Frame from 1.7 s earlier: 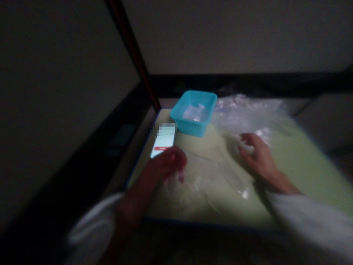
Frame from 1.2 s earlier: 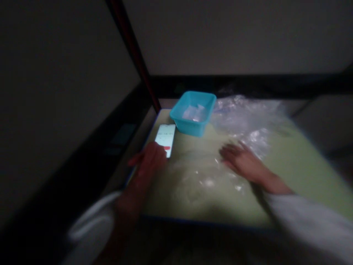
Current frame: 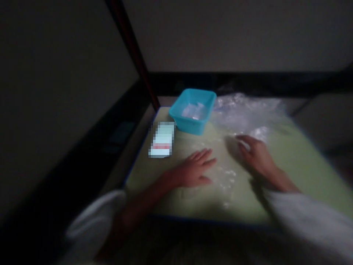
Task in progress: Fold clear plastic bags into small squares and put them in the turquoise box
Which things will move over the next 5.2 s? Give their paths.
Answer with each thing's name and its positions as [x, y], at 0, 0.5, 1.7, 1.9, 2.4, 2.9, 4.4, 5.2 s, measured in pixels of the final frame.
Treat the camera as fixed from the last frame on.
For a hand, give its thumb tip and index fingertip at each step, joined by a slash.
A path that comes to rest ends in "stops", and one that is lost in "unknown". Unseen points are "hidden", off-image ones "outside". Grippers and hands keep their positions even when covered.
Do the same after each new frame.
left hand: [211, 184]/[216, 162] [212, 162]/[209, 146] [220, 191]/[217, 165] [231, 221]/[232, 186] [225, 226]/[232, 210] [218, 203]/[220, 206] [222, 203]/[222, 179] [192, 145]/[195, 140]
right hand: [239, 144]/[234, 139] [214, 161]/[213, 143] [226, 168]/[225, 148] [227, 168]/[225, 148] [239, 156]/[235, 139] [242, 165]/[233, 161] [249, 213]/[251, 180] [233, 195]/[225, 177]

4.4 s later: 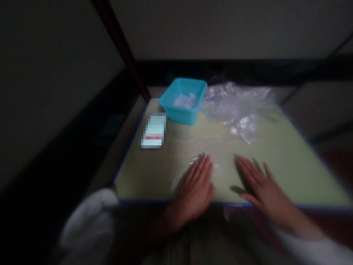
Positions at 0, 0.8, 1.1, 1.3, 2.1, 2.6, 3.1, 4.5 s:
clear plastic bag: [203, 158] [202, 159] [200, 159] [200, 159] [201, 162] [201, 163] [201, 164] [198, 165]
left hand: [213, 187]/[213, 166] [184, 135]/[187, 131] [186, 131]/[188, 135] [189, 136]/[190, 139] [197, 147]/[198, 131] [196, 148]/[199, 138] [195, 152]/[201, 144] [195, 142]/[205, 134]
right hand: [238, 195]/[239, 165] [223, 179]/[216, 163] [220, 172]/[214, 162] [222, 170]/[216, 160] [206, 156]/[207, 151] [207, 155]/[207, 151] [204, 159]/[203, 147] [215, 214]/[201, 192]

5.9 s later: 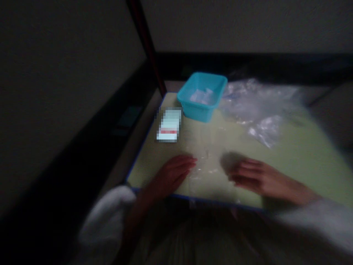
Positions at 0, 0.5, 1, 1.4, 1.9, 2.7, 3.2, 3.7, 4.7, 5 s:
clear plastic bag: [210, 163] [210, 163] [209, 145] [210, 143] [209, 143] [206, 145] [206, 146] [204, 146] [209, 146] [214, 151]
left hand: [188, 171]/[198, 167] [191, 174]/[199, 168] [192, 157]/[193, 159] [193, 150]/[192, 154] [192, 149]/[190, 149] [189, 153]/[183, 139] [186, 152]/[178, 136] [202, 176]/[199, 152] [213, 155]/[208, 137] [214, 164]/[215, 144]
right hand: [238, 186]/[232, 185] [233, 188]/[229, 189] [225, 132]/[227, 137] [233, 153]/[234, 142] [227, 151]/[232, 141] [227, 156]/[228, 142] [228, 151]/[227, 143] [213, 181]/[206, 153] [219, 163]/[216, 139] [228, 155]/[225, 130]

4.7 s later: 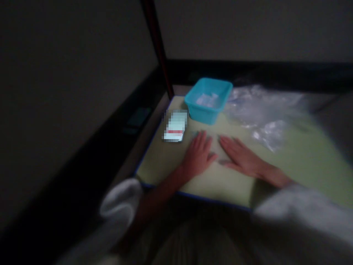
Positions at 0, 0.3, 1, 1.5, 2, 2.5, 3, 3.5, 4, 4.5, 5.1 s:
clear plastic bag: [213, 148] [218, 153] [216, 156] [215, 156] [220, 156] [217, 168] [218, 163] [218, 160] stops
left hand: [216, 157]/[212, 139] [217, 165]/[219, 146] [202, 171]/[207, 160] [200, 167]/[205, 158] [197, 160]/[199, 161] [199, 147]/[195, 150] [202, 156]/[202, 137] [199, 143]/[203, 135] [224, 162]/[221, 143] [214, 166]/[212, 145] [215, 172]/[224, 166]
right hand: [223, 165]/[220, 141] [232, 157]/[229, 132] [225, 184]/[230, 185] [223, 180]/[227, 180] [250, 162]/[244, 165] [236, 149]/[237, 150] [239, 153]/[244, 151] [243, 155]/[238, 156] [226, 162]/[219, 141] [230, 161]/[222, 141] [247, 178]/[242, 179]

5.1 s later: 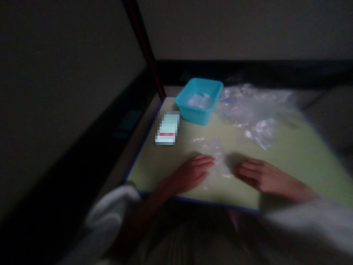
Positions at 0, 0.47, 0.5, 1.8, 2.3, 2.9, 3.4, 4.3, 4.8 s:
clear plastic bag: [213, 160] [211, 158] [211, 158] [206, 147] stops
left hand: [209, 173]/[217, 166] [210, 174]/[218, 169] [210, 174]/[218, 169] [185, 157]/[183, 145] [189, 158]/[185, 144] [187, 157]/[183, 143] [219, 162]/[220, 142] [216, 165]/[213, 141] [210, 163]/[207, 144]
right hand: [240, 177]/[235, 178] [242, 176]/[233, 177] [242, 176]/[232, 176] [220, 144]/[226, 146] [222, 142]/[221, 139] [227, 140]/[222, 135] [230, 147]/[222, 143] [215, 154]/[210, 138] [213, 158]/[210, 139]

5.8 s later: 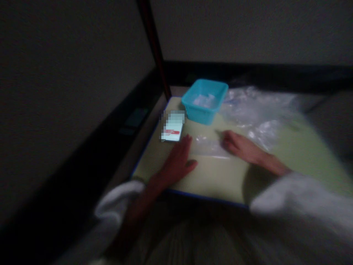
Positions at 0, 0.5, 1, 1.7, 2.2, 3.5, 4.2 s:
clear plastic bag: [211, 146] [210, 157] [209, 157] [210, 157] [209, 157] [210, 150] [208, 150]
left hand: [195, 163]/[193, 139] [192, 165]/[202, 158] [194, 170]/[204, 167] [196, 169]/[205, 166] [195, 169]/[204, 166] [201, 155]/[199, 137] [199, 151]/[194, 133]
right hand: [226, 144]/[223, 141] [229, 172]/[226, 172] [226, 171]/[228, 174] [229, 170]/[227, 173] [226, 173]/[221, 174] [222, 151]/[220, 146] [208, 171]/[207, 149]

